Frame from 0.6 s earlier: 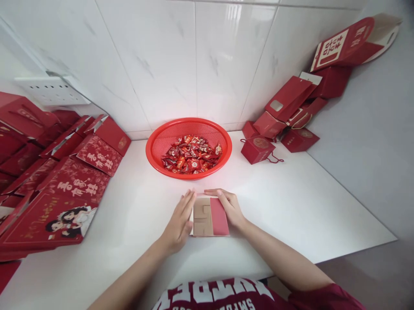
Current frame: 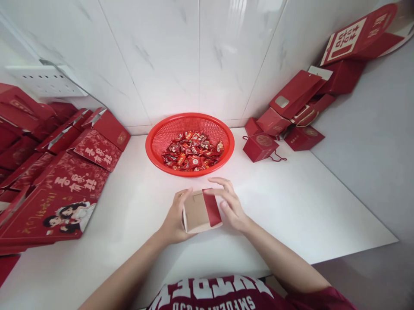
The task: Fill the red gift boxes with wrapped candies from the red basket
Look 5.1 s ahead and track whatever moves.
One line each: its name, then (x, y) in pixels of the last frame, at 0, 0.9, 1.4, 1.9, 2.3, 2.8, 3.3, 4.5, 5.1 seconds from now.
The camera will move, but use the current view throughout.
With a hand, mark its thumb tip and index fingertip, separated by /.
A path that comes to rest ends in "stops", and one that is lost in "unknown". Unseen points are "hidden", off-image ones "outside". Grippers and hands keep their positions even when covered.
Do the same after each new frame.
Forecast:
left hand: (203, 230)/(192, 191) (203, 227)/(186, 185) (201, 231)/(184, 184) (197, 244)/(184, 185) (200, 236)/(186, 186) (202, 229)/(181, 181) (200, 224)/(182, 182) (186, 220)/(185, 190) (161, 192)/(162, 180)
right hand: (218, 204)/(204, 197) (213, 199)/(213, 202) (219, 237)/(205, 185) (209, 231)/(205, 187) (208, 237)/(205, 186) (201, 227)/(203, 187) (200, 222)/(201, 188) (208, 202)/(199, 189) (197, 173)/(190, 163)

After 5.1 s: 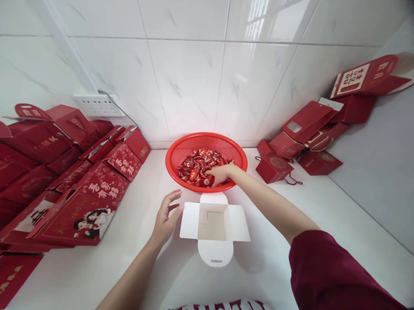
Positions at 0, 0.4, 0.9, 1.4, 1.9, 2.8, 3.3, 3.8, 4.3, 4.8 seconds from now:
small orange-red wrapped candy: hidden (214, 170) (217, 169) (218, 168) (219, 165) (219, 164) (218, 164) (216, 167) (201, 217) (213, 225)
left hand: (181, 205)/(182, 193) (181, 202)/(181, 197) (184, 203)/(184, 199) (185, 205)/(187, 201) (185, 207)/(188, 201) (186, 208)/(188, 202) stops
right hand: (213, 188)/(206, 178) (213, 176)/(207, 174) (214, 175)/(209, 165) (214, 173)/(209, 167) (214, 165)/(208, 163) (216, 165)/(208, 161) (214, 163)/(209, 165) (217, 159)/(211, 159) (224, 180)/(213, 185) (219, 151)/(216, 154)

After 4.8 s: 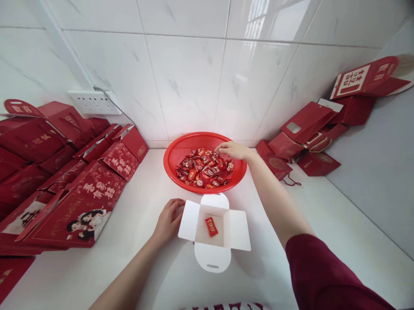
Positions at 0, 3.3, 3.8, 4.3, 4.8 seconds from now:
small red wrapped candy: hidden (186, 162) (198, 154) (218, 219) (218, 219)
left hand: (184, 213)/(188, 205) (192, 163)/(190, 161) (208, 161)/(208, 153) (195, 199)/(207, 196) (190, 232)/(193, 207)

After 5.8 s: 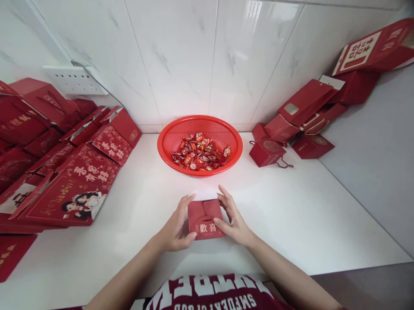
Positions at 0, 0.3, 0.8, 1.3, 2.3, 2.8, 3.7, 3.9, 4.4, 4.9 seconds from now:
red gift box with white character label: (206, 219) (208, 218) (191, 214) (150, 187) (142, 131) stops
red gift box with round emblem and cord handles: (267, 152) (267, 152) (267, 152) (267, 152) (267, 152) (267, 152) (267, 150) (267, 151) (239, 183) (196, 200)
left hand: (196, 234)/(197, 199) (192, 227)/(208, 211) (207, 233)/(205, 203) (161, 190)/(158, 173) (151, 129)/(147, 123) (151, 129)/(146, 122) (177, 160)/(184, 144) (175, 186)/(187, 179) (179, 197)/(185, 168) (174, 187)/(174, 185)
right hand: (216, 218)/(219, 189) (215, 218)/(208, 205) (208, 230)/(208, 202) (213, 221)/(210, 201) (215, 214)/(208, 200) (216, 213)/(209, 201) (266, 150)/(288, 139) (266, 151)/(288, 142) (255, 214)/(289, 167) (216, 228)/(200, 228)

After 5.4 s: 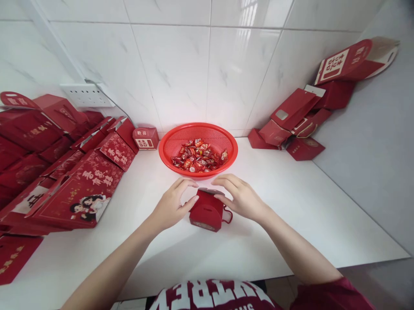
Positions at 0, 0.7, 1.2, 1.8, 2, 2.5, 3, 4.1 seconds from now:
left hand: (194, 197)/(198, 189) (201, 187)/(204, 190) (193, 188)/(191, 195) (198, 199)/(202, 200) (199, 200)/(205, 204) (199, 198)/(204, 202) (197, 195)/(205, 198) (193, 209)/(188, 211)
right hand: (218, 195)/(211, 189) (211, 192)/(210, 191) (214, 245)/(202, 209) (208, 232)/(207, 230) (205, 240)/(209, 232) (216, 250)/(208, 227) (222, 210)/(235, 215) (217, 201)/(222, 211)

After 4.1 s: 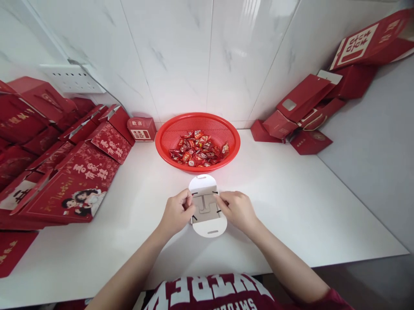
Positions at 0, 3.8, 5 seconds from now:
red gift box with round emblem and cord handles: (206, 208) (194, 194) (198, 195)
left hand: (191, 206)/(185, 208) (195, 211)/(183, 174) (198, 212)/(185, 176)

